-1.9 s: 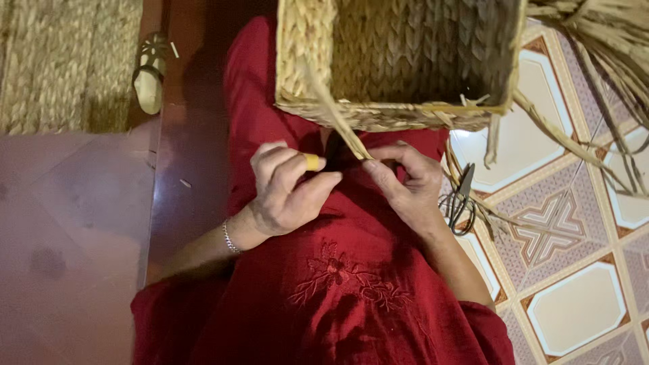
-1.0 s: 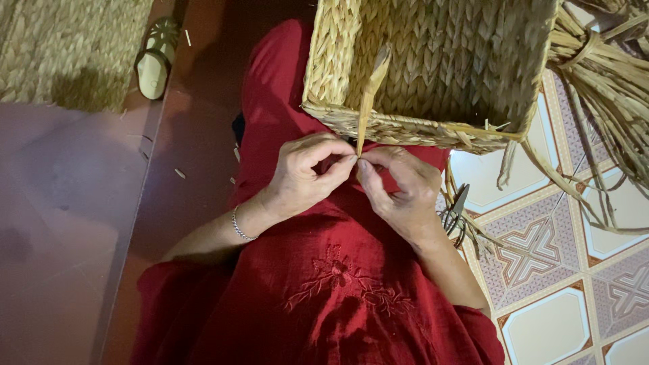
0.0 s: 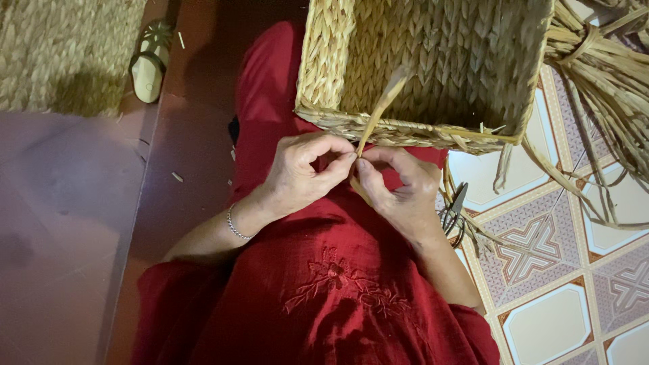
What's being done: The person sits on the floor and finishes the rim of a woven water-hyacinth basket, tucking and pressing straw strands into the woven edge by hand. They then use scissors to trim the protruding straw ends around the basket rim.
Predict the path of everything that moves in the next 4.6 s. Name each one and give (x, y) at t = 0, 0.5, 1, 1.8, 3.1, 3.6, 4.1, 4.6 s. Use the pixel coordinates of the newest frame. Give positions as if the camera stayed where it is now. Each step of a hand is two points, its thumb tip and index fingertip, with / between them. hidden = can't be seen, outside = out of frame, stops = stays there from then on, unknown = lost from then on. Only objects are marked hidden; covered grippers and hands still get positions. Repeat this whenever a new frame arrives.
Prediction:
woven water-hyacinth basket: (424, 69) (424, 69) (424, 69) (424, 69) (424, 69) (427, 50) (441, 45) (430, 43)
flat dried straw strand: (368, 130) (372, 134) (365, 146) (394, 186) (473, 223) hidden hidden hidden
left hand: (351, 156)/(349, 151) (351, 156)/(345, 153) (353, 162)/(354, 154) (358, 145)/(358, 140) (413, 205)/(437, 190) (517, 168)/(561, 156) (568, 148)/(574, 140) (550, 130)/(548, 125)
right hand: (363, 160)/(370, 155) (360, 159)/(365, 155) (369, 163)/(368, 161) (423, 222)/(424, 219) (572, 250)/(574, 239) (640, 239)/(635, 234) (603, 174)/(599, 164) (560, 162)/(555, 164)

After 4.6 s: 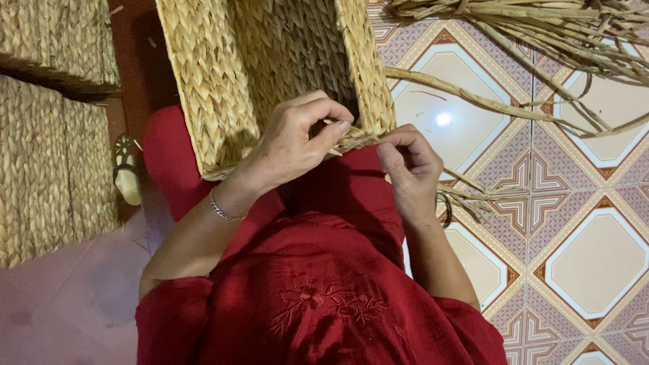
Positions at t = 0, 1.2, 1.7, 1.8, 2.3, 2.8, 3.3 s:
woven water-hyacinth basket: (278, 76) (283, 16) (266, 17) (265, 18) (265, 22) stops
left hand: (347, 125)/(346, 121) (388, 75)/(399, 61) (369, 64)/(376, 58) (374, 57)/(378, 54) (368, 55)/(366, 58) (353, 90)/(352, 80) (361, 77)/(362, 64)
right hand: (382, 145)/(383, 148) (404, 79)/(412, 89) (383, 80)/(391, 87) (382, 79)/(388, 84) (377, 81)/(388, 87) (377, 81)/(396, 77) (375, 100)/(394, 85)

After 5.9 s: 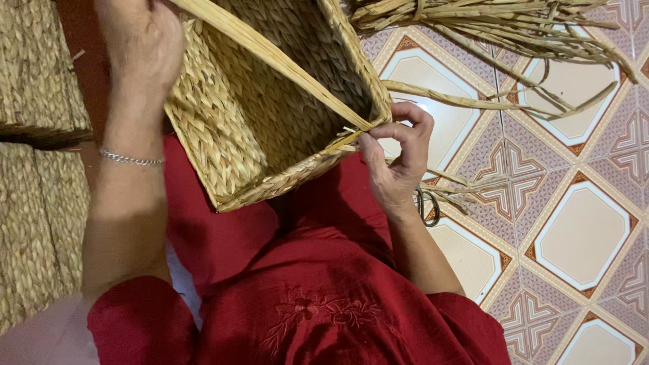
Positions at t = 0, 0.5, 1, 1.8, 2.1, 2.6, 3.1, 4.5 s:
woven water-hyacinth basket: (266, 86) (246, 79) (243, 85) (237, 89) (232, 90) (233, 90) (230, 97) (233, 106)
flat dried straw strand: (279, 61) (264, 43) (259, 57) (266, 49) (241, 82) (261, 65) (261, 63) (294, 62)
left hand: outside (349, 113)/(348, 97) (352, 129)/(353, 109) (344, 128)/(347, 124) (335, 127)/(340, 117) (342, 134)/(345, 128) (341, 138)/(340, 133) (346, 153)/(341, 147)
right hand: (362, 138)/(375, 132) (358, 138)/(374, 133) (356, 142)/(376, 141) (351, 143)/(367, 140) (350, 141)/(364, 139) (347, 149)/(363, 142) (341, 154)/(358, 148) (358, 162)/(367, 156)

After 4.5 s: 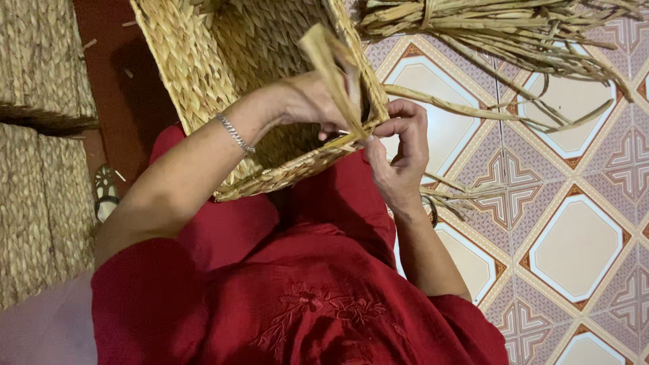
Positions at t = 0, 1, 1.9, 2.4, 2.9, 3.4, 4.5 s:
woven water-hyacinth basket: (259, 79) (264, 83) (261, 93) (260, 88) (256, 100) (273, 113) (273, 103)
flat dried straw strand: (316, 43) (311, 41) (293, 96) (367, 133) (379, 194) (390, 214) (360, 197)
left hand: (358, 131)/(354, 127) (365, 125)/(357, 119) (353, 153)/(356, 137) (349, 139)/(343, 137) (350, 146)/(346, 143) (390, 171)/(369, 154) (361, 174)/(359, 152)
right hand: (370, 139)/(379, 134) (371, 136)/(381, 131) (364, 155)/(376, 152) (377, 199)/(384, 201) (394, 239)/(395, 241) (384, 195)/(386, 185) (344, 243)/(357, 241)

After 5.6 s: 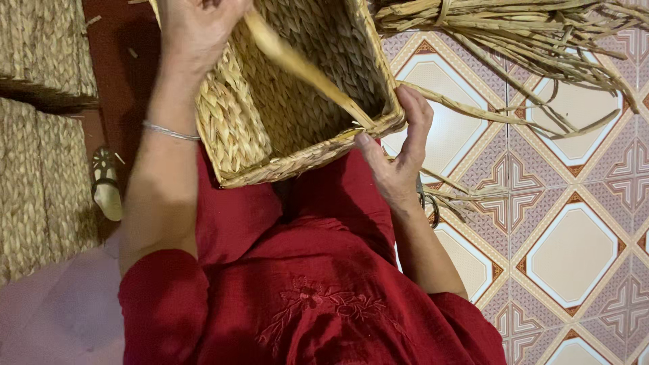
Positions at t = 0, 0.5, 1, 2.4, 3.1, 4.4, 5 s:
woven water-hyacinth basket: (284, 73) (288, 80) (292, 86) (281, 71) (277, 77) (287, 78) (280, 74)
flat dried straw strand: (299, 66) (307, 69) (314, 73) (308, 97) (316, 95) (376, 168) (359, 159)
right hand: (360, 136)/(402, 91) (409, 328)/(381, 301) (387, 198)/(390, 189) (358, 126)/(409, 97) (351, 146)/(367, 137) (379, 192)/(382, 165) (349, 170)/(358, 179)

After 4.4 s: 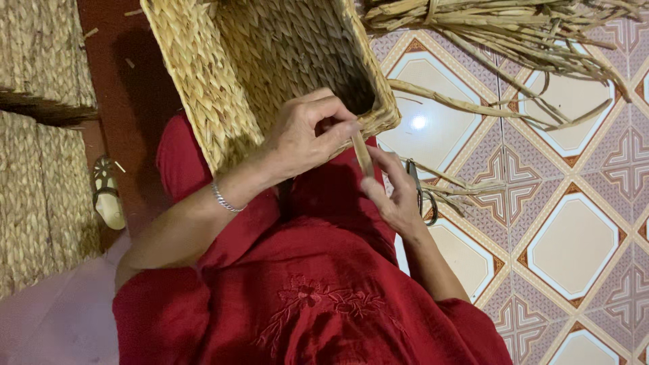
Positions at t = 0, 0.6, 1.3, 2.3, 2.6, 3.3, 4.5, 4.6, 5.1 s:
woven water-hyacinth basket: (270, 71) (264, 69) (267, 70) (287, 65) (277, 71) (277, 68) stops
flat dried straw strand: (363, 157) (346, 150) (283, 140) (306, 55) (300, 56) (312, 77) (317, 82) (321, 82) (335, 89)
left hand: (356, 130)/(352, 122) (344, 134)/(341, 115) (338, 111)/(332, 122) (239, 6)/outside (251, 10)/(267, 15) (343, 96)/(344, 84) (346, 110)/(351, 98) (351, 107)/(355, 96) (334, 101)/(342, 92)
right hand: (367, 181)/(369, 154) (338, 161)/(346, 169) (378, 144)/(394, 122) (368, 115)/(419, 81) (361, 126)/(374, 127) (360, 125)/(365, 133) (352, 126)/(362, 124) (353, 127)/(361, 124) (371, 167)/(375, 166)

